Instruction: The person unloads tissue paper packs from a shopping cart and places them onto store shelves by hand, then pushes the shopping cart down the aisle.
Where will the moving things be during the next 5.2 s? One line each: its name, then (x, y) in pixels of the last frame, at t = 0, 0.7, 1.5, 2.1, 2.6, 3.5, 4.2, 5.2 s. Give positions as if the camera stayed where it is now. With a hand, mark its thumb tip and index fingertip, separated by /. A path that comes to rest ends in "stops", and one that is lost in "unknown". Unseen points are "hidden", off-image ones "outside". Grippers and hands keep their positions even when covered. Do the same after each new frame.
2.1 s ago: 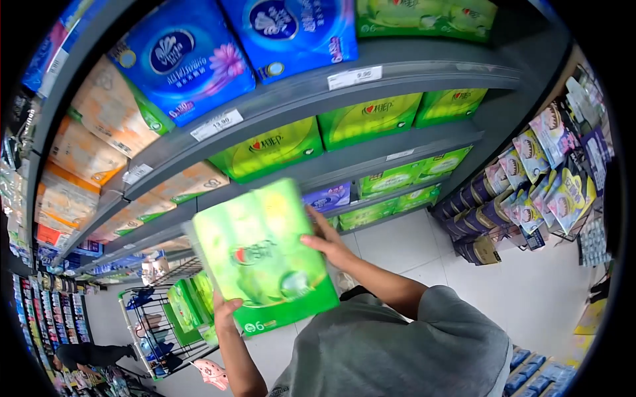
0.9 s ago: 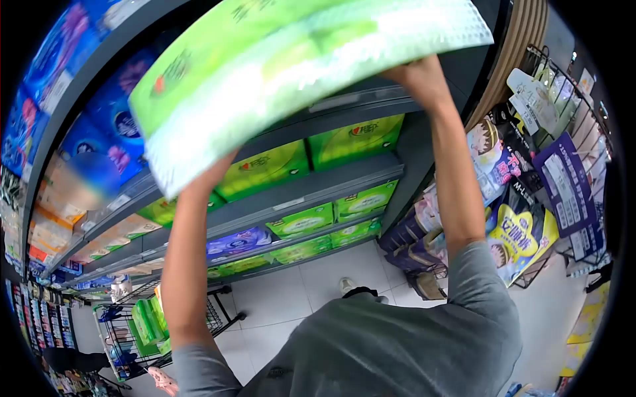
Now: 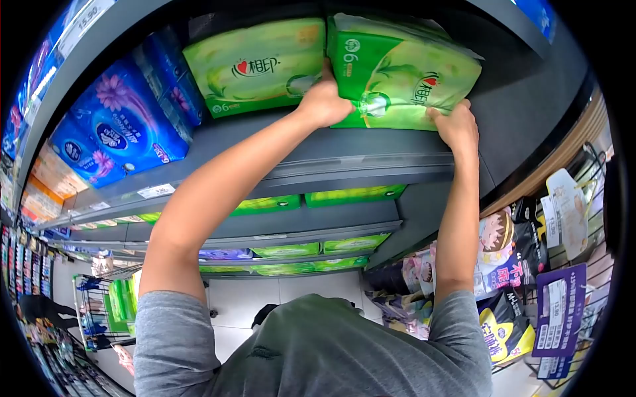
light green 6-roll tissue pack: (402, 77) (372, 104) stops
light green wide tissue multipack: (118, 300) (118, 300) (118, 300) (118, 300) (118, 300) (116, 307) (102, 316) (133, 342)
left hand: (352, 103)/(338, 66) (246, 257)/(240, 240) outside outside (94, 347)/(96, 346) (104, 318)/(111, 318) (92, 329)/(99, 330) (119, 376)/(111, 355)
right hand: (433, 110)/(458, 110) (264, 255)/(264, 249) (216, 343)/(219, 341) (151, 341)/(153, 340) (105, 319)/(110, 316) (100, 295)/(106, 285) (90, 321)/(96, 319) (144, 387)/(153, 367)

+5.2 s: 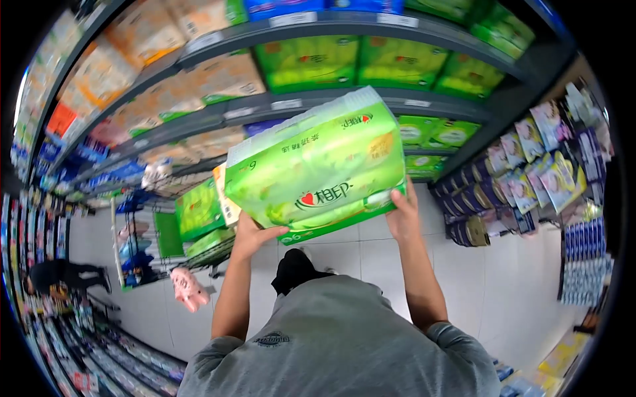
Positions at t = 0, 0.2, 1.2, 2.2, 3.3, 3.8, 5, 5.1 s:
light green wide tissue multipack: (316, 169) (361, 150) (458, 0) (449, 6) (458, 6) stops
left hand: (286, 229)/(272, 194) (331, 191)/(318, 154) (448, 10)/outside (433, 10)/outside (309, 361)/(312, 363) (237, 221)/(235, 220) (207, 202)/(216, 204) (201, 208)/(209, 208)
right hand: (391, 191)/(393, 165) (422, 184)/(425, 162) (485, 28)/(488, 23) (482, 28)/(485, 31) (388, 224)/(390, 220) (254, 200)/(256, 197) (220, 176)/(232, 174) (221, 178)/(228, 176)

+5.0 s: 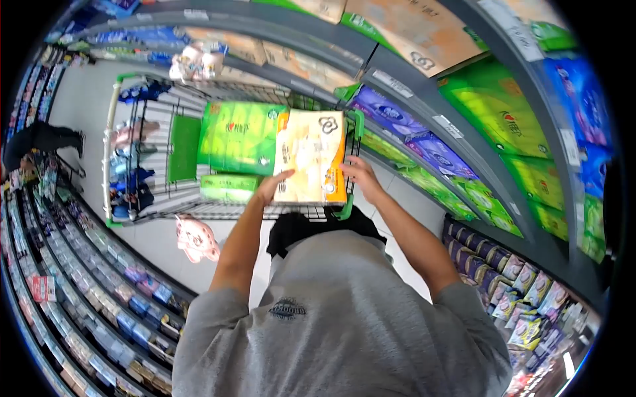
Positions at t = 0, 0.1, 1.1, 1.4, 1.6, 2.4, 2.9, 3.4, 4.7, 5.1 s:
light green 6-roll tissue pack: hidden hidden (315, 153) (315, 153) (315, 153) (315, 153) (315, 153) (305, 151) (352, 175) (417, 253)

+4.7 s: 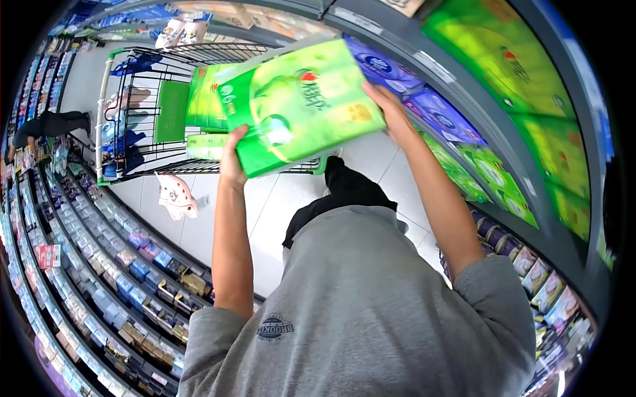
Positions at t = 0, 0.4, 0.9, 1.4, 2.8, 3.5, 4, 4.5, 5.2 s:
light green 6-roll tissue pack: (301, 106) (394, 213) (581, 281) hidden hidden hidden hidden hidden hidden
left hand: (244, 126)/(257, 118) (345, 223)/(350, 212) (550, 307)/(571, 269) unknown
right hand: (368, 85)/(361, 90) (438, 229)/(426, 219) (565, 314)/(582, 280) unknown

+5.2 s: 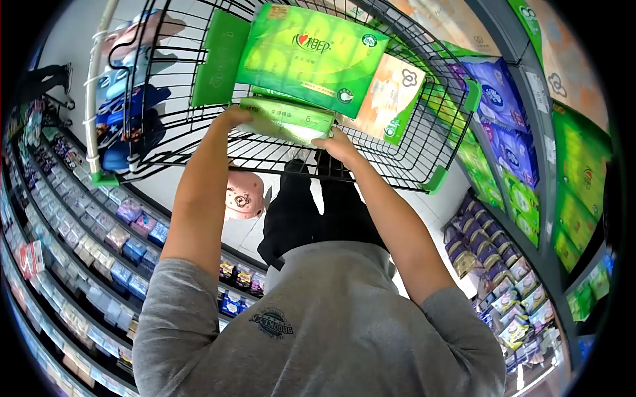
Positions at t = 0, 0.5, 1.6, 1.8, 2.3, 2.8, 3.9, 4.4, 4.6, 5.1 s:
light green 6-roll tissue pack: (287, 121) (284, 111) (530, 294) (526, 306) (551, 309) (578, 331) (590, 283) (588, 282) (583, 298) (589, 296)
left hand: (253, 120)/(247, 116) (241, 101)/(235, 101) (537, 371)/(544, 353) (536, 358)/(540, 342) (553, 345)/(570, 327) unknown
right hand: (312, 141)/(323, 128) (321, 129)/(333, 128) (522, 363)/(528, 338) (518, 357)/(522, 339) (538, 343)/(542, 330) (561, 358)/(565, 360) (579, 311)/(581, 317) (574, 305)/(576, 313) (574, 315)/(576, 317) (484, 235)/(483, 233)

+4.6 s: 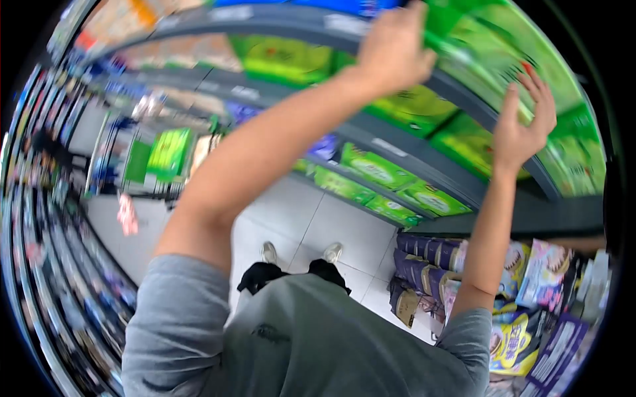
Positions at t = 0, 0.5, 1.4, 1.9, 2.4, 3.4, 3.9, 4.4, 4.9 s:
light green 6-roll tissue pack: (502, 65) (487, 30) (487, 30) (487, 30) (487, 30) (487, 30) (487, 30) (487, 30) hidden
large bright green 10-roll tissue pack: (170, 153) (170, 153) (170, 153) (170, 153) (163, 153) (176, 173) (151, 150) (184, 134) (355, 123)
left hand: (435, 54)/(425, 10) (182, 284)/(178, 285) (134, 194)/(135, 187) (113, 189)/(110, 184) (130, 160)/(129, 157) (139, 152)/(142, 159) (113, 140)/(114, 143) (132, 120)/(140, 114) (250, 95)/(259, 85)
right hand: (517, 87)/(525, 77) (320, 223)/(325, 224) (179, 169)/(189, 162) (170, 146)/(186, 132) (153, 146)/(163, 137) (152, 147)/(160, 153) (120, 126)/(139, 123) (165, 122)/(194, 113) (360, 139)/(383, 129)

